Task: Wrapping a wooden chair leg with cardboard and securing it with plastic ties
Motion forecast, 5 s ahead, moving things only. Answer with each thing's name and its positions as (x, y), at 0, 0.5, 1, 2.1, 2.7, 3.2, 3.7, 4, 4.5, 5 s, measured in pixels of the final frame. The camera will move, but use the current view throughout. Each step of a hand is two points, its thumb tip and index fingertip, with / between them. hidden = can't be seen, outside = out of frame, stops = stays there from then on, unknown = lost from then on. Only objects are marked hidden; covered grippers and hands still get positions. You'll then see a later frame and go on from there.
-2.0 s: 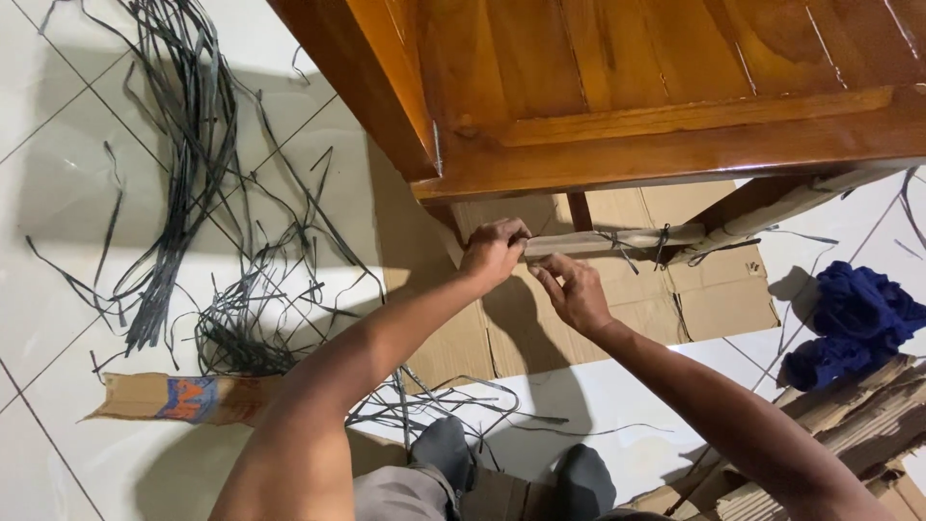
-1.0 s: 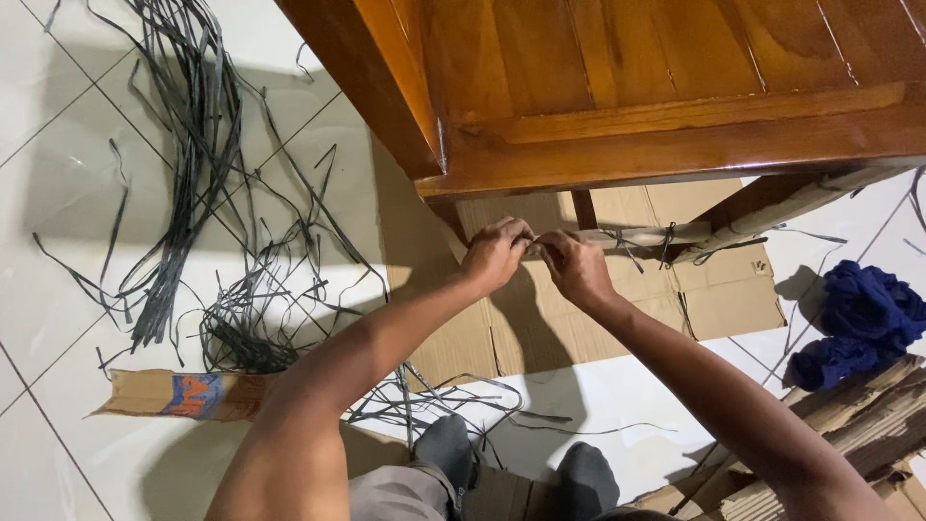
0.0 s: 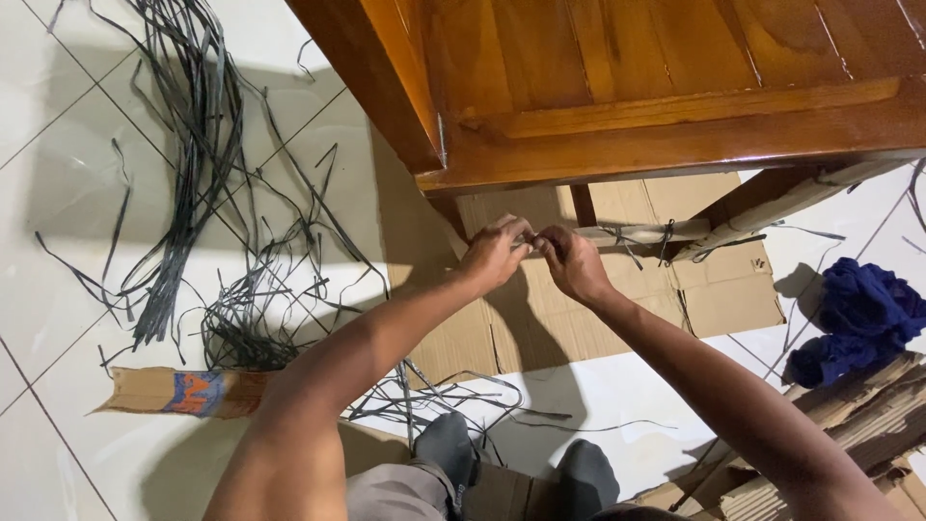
left hand: (524, 248)/(528, 242) (517, 235)/(517, 229) (517, 242)/(515, 216) (516, 221)/(518, 224) (514, 221)/(515, 220) (512, 220)/(516, 221) (514, 239)/(515, 239) (519, 230)/(521, 229) (516, 232)/(525, 223) (515, 236)/(516, 229)
right hand: (542, 241)/(536, 237) (542, 247)/(540, 244) (538, 262)/(538, 253) (533, 251)/(537, 247) (530, 248)/(533, 245) (535, 245)/(535, 247) (530, 232)/(530, 240) stops

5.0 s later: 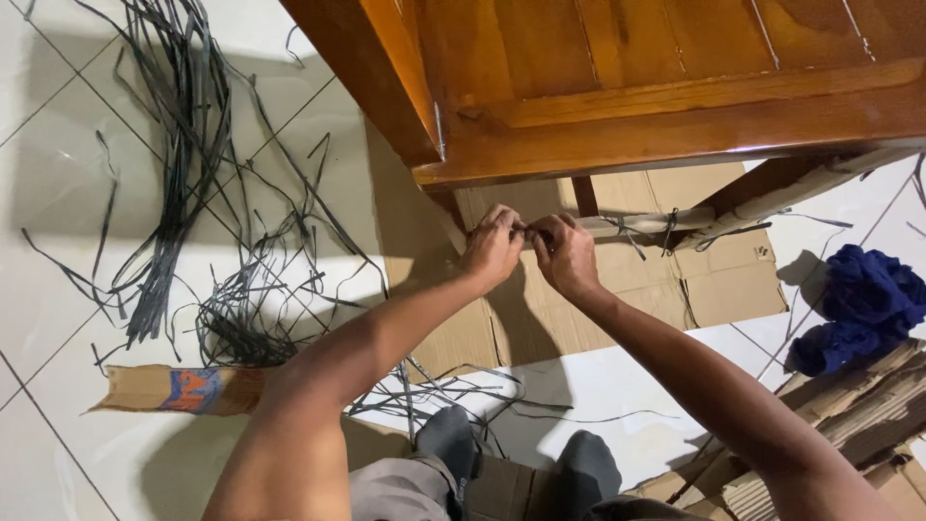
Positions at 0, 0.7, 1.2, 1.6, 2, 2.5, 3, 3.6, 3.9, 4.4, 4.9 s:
black plastic tie: (524, 229) (521, 230) (523, 231) (526, 232) (528, 230) (532, 232) (535, 238) (541, 235) (544, 243) (583, 262) (653, 280)
left hand: (517, 236)/(518, 229) (519, 235)/(519, 229) (515, 236)/(522, 230) (521, 235)/(519, 231) (523, 236)/(523, 232) (520, 234)/(521, 232) (516, 228)/(516, 227) (523, 231)/(522, 230) (522, 227)/(521, 229) (522, 224)/(520, 225) (497, 260)/(512, 249)
right hand: (535, 235)/(533, 231) (535, 239)/(531, 230) (533, 239)/(533, 234) (535, 241)/(532, 237) (530, 239)/(528, 236) (530, 240)/(530, 239) (537, 253)/(539, 258) (532, 253)/(535, 258) (533, 260)/(534, 262) (540, 281)/(542, 284) (620, 278)/(616, 273)

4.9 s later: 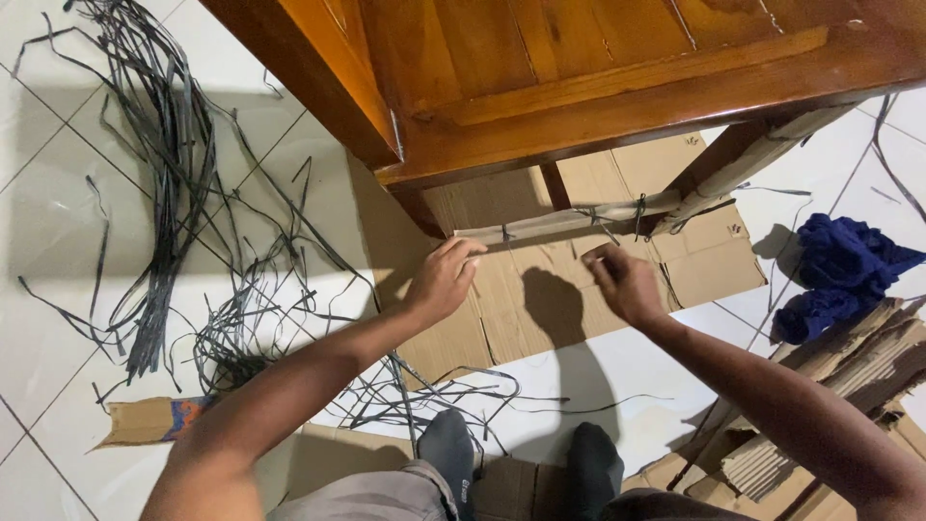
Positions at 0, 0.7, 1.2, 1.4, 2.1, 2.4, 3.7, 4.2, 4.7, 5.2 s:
wooden chair: (567, 78) (567, 78) (560, 68) (551, 33) outside outside (548, 23) stops
curled plain cardboard strip: hidden hidden hidden hidden hidden hidden hidden (813, 408) (827, 393) (814, 387)
large flat cardboard sheet: (550, 260) (550, 260) (548, 261) (557, 235) (555, 157) (547, 154) (543, 172) stops
left hand: (471, 262)/(484, 251) (375, 195)/(349, 170) (380, 196)/(386, 179) (414, 180)/(410, 154) (507, 112)/(476, 166) (508, 120)/(499, 153) (679, 288)/(676, 266) (677, 310)/(675, 293) (665, 305)/(658, 292) (661, 308)/(661, 293)
right hand: (591, 267)/(587, 262) (875, 97)/(877, 93) (839, 86)/(884, 31) (827, 20)/outside outside outside (867, 176)/(855, 164) (839, 418)/(835, 413) (733, 426)/(762, 407) (703, 442)/(744, 407)

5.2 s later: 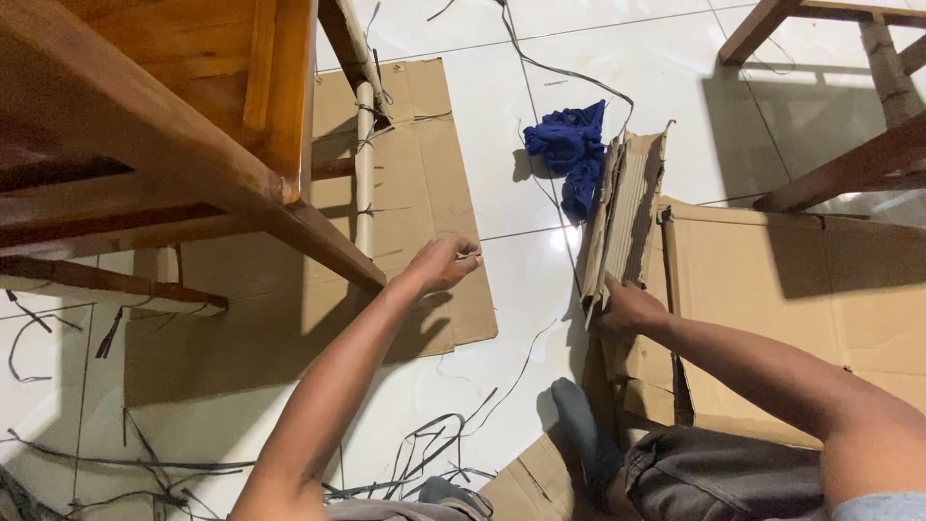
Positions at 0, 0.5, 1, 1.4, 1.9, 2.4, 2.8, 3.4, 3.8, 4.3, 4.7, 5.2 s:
curled plain cardboard strip: (622, 224) (607, 220) (603, 213) (601, 227) (372, 259) (325, 243) (328, 241) (327, 237) (326, 238) (335, 231) (333, 232) (350, 263)
left hand: (477, 263)/(476, 252) (484, 276)/(484, 263) (482, 271)/(486, 252) (487, 251)/(486, 228) (333, 258)/(317, 252) (287, 239)/(273, 243) (303, 238)/(288, 227) (358, 224)/(336, 215) (357, 233)/(364, 244) (363, 222)/(360, 217) (347, 222)/(349, 219) (387, 250)/(385, 252)
right hand: (603, 321)/(605, 274) (599, 339)/(582, 297) (567, 292)/(563, 289) (465, 229)/(467, 224) (372, 170)/(344, 163) (330, 237)/(324, 192) (332, 242)/(326, 208) (339, 231)/(328, 223) (345, 256)/(348, 248) (353, 261)/(358, 245) (351, 257)/(357, 241) (366, 292)/(374, 275)

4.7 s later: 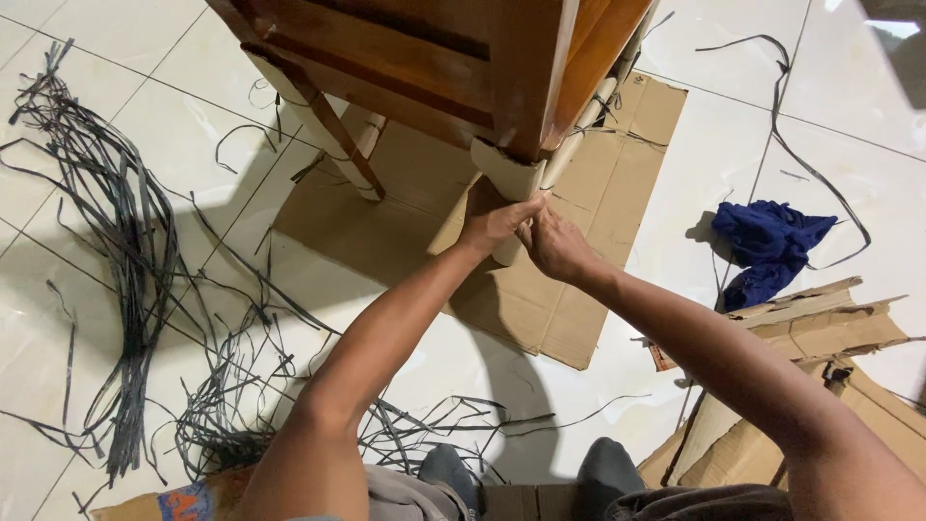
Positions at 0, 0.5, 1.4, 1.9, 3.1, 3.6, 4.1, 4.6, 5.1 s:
curled plain cardboard strip: (511, 197) (501, 230) (507, 221) (499, 217) stops
black plastic tie: hidden hidden hidden hidden hidden (285, 419) (274, 374) (342, 320) (427, 284)
left hand: (546, 196)/(542, 195) (550, 239)/(541, 239) (532, 258)/(491, 207) (449, 284)/(441, 260) (289, 457)/(287, 450) (299, 462)/(294, 471) (262, 405)/(250, 384) (321, 356)/(326, 357) (347, 354)/(346, 348)
right hand: (517, 225)/(527, 216) (508, 261)/(521, 252) (518, 269)/(539, 237) (534, 334)/(541, 326) (333, 401)/(329, 393) (302, 414)/(298, 413) (285, 386)/(279, 374) (345, 315)/(351, 324) (398, 271)/(412, 292)

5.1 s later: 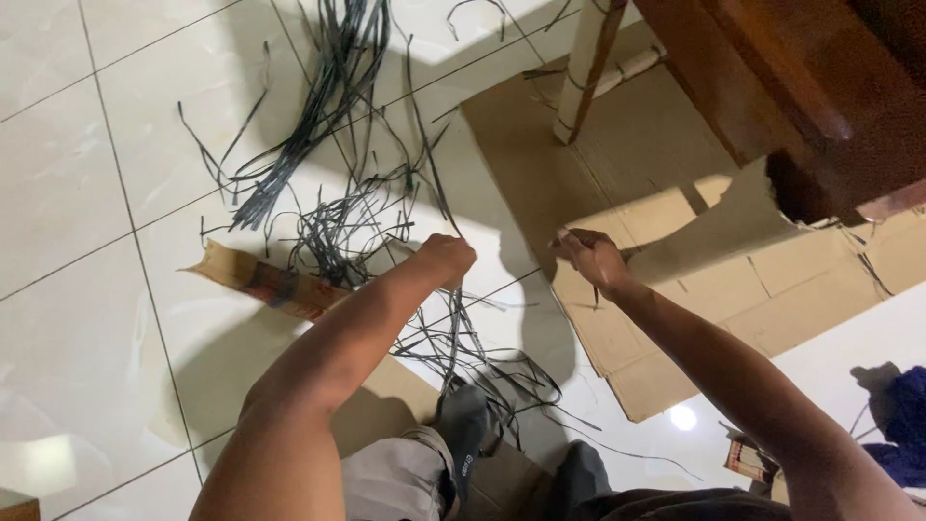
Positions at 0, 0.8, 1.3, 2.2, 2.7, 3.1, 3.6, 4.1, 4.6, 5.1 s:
curled plain cardboard strip: (716, 234) (716, 234) (707, 229) (729, 216) (710, 223) (719, 221) (721, 225) (711, 230) stops
black plastic tie: (576, 260) (612, 272) (759, 279) (749, 248) (713, 246) (715, 241) (713, 242) (693, 233) stops
left hand: (460, 274)/(461, 268) (589, 254)/(586, 250) (721, 269)/(711, 217) (749, 258)/(746, 204) (676, 262)/(674, 250) (739, 257)/(727, 204) (736, 224)/(712, 182) (690, 202)/(704, 182) (704, 195)/(710, 170) (688, 184)/(679, 180)
right hand: (557, 231)/(557, 258) (631, 286)/(631, 296) (770, 294)/(768, 307) (712, 241)/(744, 238) (692, 246)/(715, 229) (695, 247)/(714, 211) (691, 253)/(708, 217) (694, 251)/(704, 221) (688, 245)/(698, 216) (689, 245)/(700, 219)

